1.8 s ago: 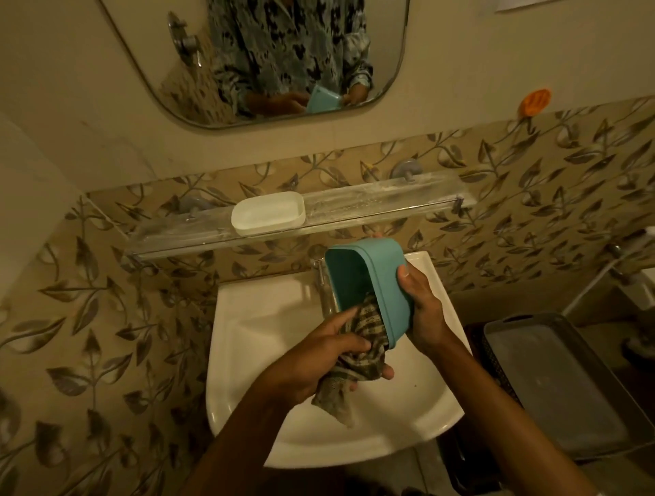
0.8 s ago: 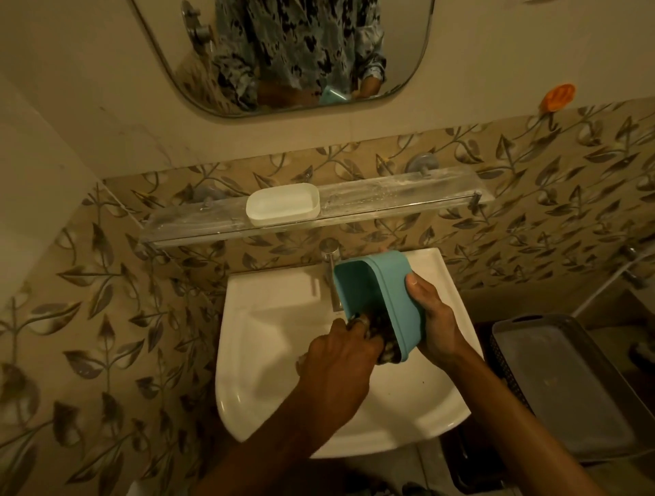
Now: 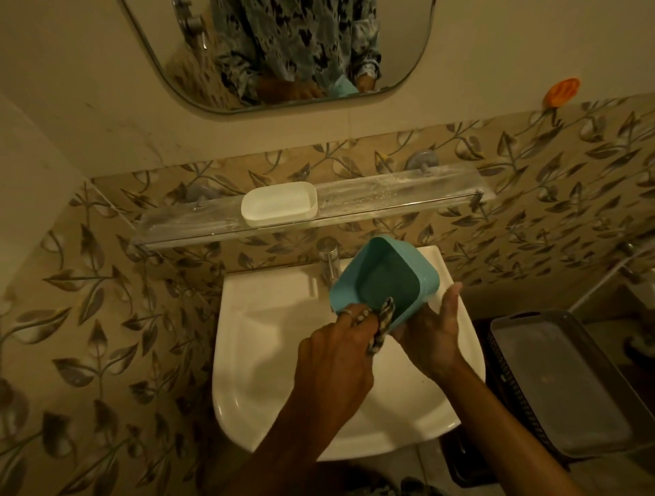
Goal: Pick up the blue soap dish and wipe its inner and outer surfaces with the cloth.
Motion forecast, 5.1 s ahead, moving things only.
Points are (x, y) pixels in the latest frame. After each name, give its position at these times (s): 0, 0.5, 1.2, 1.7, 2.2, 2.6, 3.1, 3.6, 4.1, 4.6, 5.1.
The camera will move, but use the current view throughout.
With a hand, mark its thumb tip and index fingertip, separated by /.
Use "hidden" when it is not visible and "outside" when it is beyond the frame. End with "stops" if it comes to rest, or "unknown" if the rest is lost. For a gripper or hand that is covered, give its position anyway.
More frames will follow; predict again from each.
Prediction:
blue soap dish: (387, 280) (387, 297) (386, 299) (381, 295) (381, 300) (386, 301) (385, 318) (383, 293) (367, 311) (372, 303) (367, 297)
checkered cloth: (380, 325) (387, 332) (380, 322) (377, 356) (371, 322) (378, 364) (379, 350) (371, 332) (378, 359) (371, 338) (376, 375)
left hand: (378, 333)/(379, 305) (381, 346)/(391, 309) (365, 348)/(371, 310) (383, 334)/(404, 306) (360, 344)/(370, 315) (385, 350)/(399, 303) (362, 370)/(378, 336) (392, 345)/(394, 315) (384, 369)/(402, 343) (366, 365)/(382, 333) (392, 357)/(408, 329)
right hand: (438, 275)/(393, 269) (427, 274)/(378, 265) (420, 285)/(378, 265) (403, 281)/(374, 267) (406, 284)/(375, 264) (408, 287)/(383, 269) (414, 304)/(381, 280) (431, 300)/(399, 267) (392, 299)/(364, 293) (398, 287)/(371, 285) (397, 286)/(367, 283)

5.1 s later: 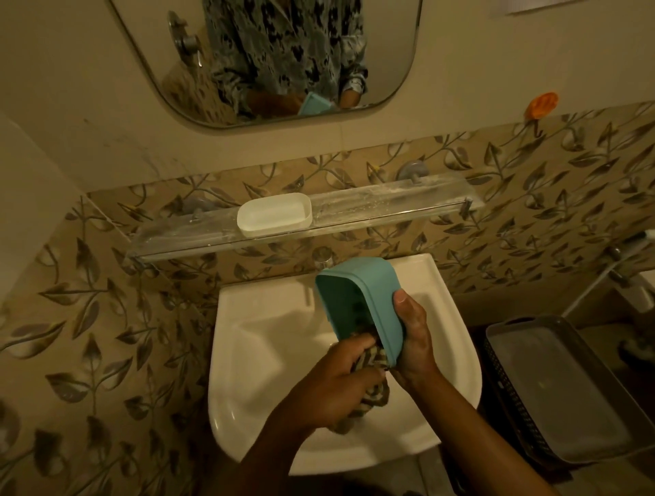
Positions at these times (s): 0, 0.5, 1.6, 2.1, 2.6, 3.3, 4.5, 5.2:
blue soap dish: (362, 304) (355, 303) (362, 306) (371, 303) (365, 301) (362, 299) (374, 286) (386, 297)
checkered cloth: (372, 380) (369, 357) (356, 365) (361, 327) (374, 320) (367, 318) (368, 316) (390, 353)
left hand: (388, 362)/(403, 334) (379, 357)/(394, 330) (395, 364)/(388, 332) (352, 349)/(366, 312) (366, 329)/(374, 314) (359, 335)/(362, 296) (390, 336)/(395, 302) (409, 372)/(405, 323)
right hand: (391, 291)/(362, 290) (383, 289)/(357, 286) (389, 296)/(370, 296) (408, 280)/(360, 283) (390, 277)/(348, 263) (393, 272)/(353, 259) (442, 276)/(378, 267) (416, 292)/(383, 283)

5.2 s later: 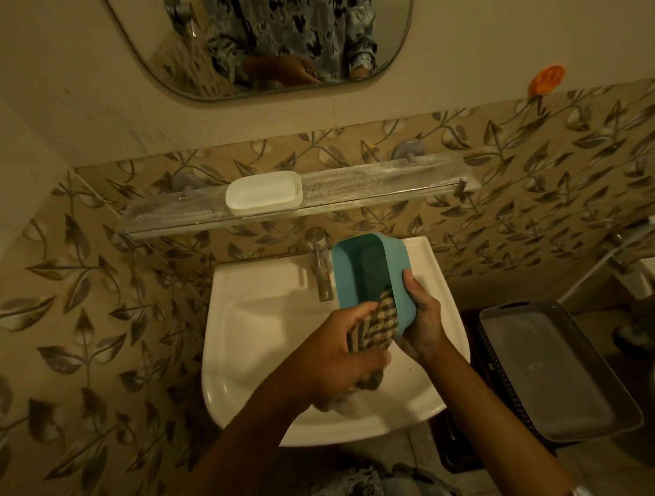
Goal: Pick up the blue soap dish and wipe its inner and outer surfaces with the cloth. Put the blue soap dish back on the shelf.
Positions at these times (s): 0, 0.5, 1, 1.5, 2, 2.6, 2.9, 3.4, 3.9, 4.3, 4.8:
blue soap dish: (374, 278) (375, 309) (371, 301) (377, 302) (397, 283) (403, 292) (407, 289) (364, 193) (338, 147) (340, 160) (337, 168)
checkered cloth: (372, 333) (357, 293) (386, 344) (359, 321) (335, 300) (284, 264) (285, 268) (235, 266) stops
left hand: (391, 352)/(389, 304) (367, 293)/(363, 271) (373, 343)/(399, 339) (377, 347)/(379, 335) (328, 288)/(335, 272) (275, 272)/(288, 252) (281, 281)/(292, 270) (338, 239)/(322, 205) (321, 178)/(290, 138) (321, 184)/(294, 142) (317, 193)/(293, 153)
right hand: (402, 273)/(372, 264) (391, 288)/(356, 284) (398, 298)/(363, 295) (402, 299)/(370, 294) (423, 275)/(395, 265) (435, 288)/(411, 275) (443, 288)/(423, 269) (386, 216)/(405, 177) (351, 177)/(373, 134) (352, 187)/(363, 147) (352, 197)/(370, 148)

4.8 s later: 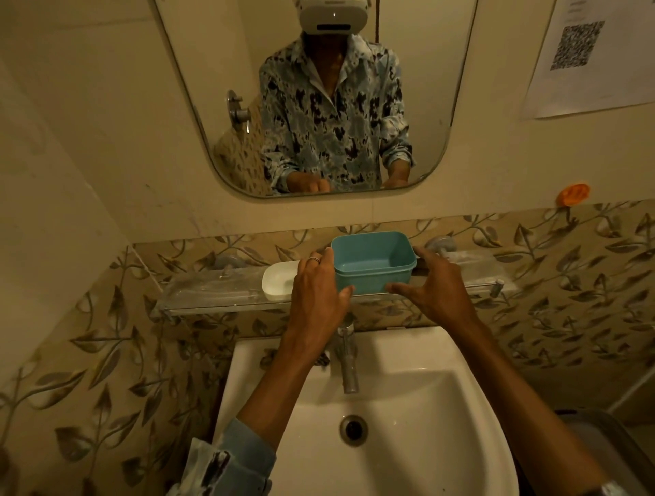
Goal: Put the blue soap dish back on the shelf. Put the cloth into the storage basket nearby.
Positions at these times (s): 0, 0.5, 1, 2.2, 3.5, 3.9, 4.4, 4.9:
checkered cloth: (270, 358) (293, 351) (307, 348) (334, 381) (524, 486) (628, 449) outside outside
left hand: (354, 284)/(333, 245) (352, 290)/(334, 246) (297, 363)/(288, 352) (301, 370)/(324, 352) (501, 370)/(496, 375) (582, 357)/(592, 371) (623, 417)/(628, 423) (613, 410)/(610, 409)
right hand: (387, 290)/(405, 244) (395, 294)/(409, 253) (410, 387)/(420, 351) (377, 383)/(365, 358) (496, 405)/(498, 383) (629, 451)/(641, 449) outside outside

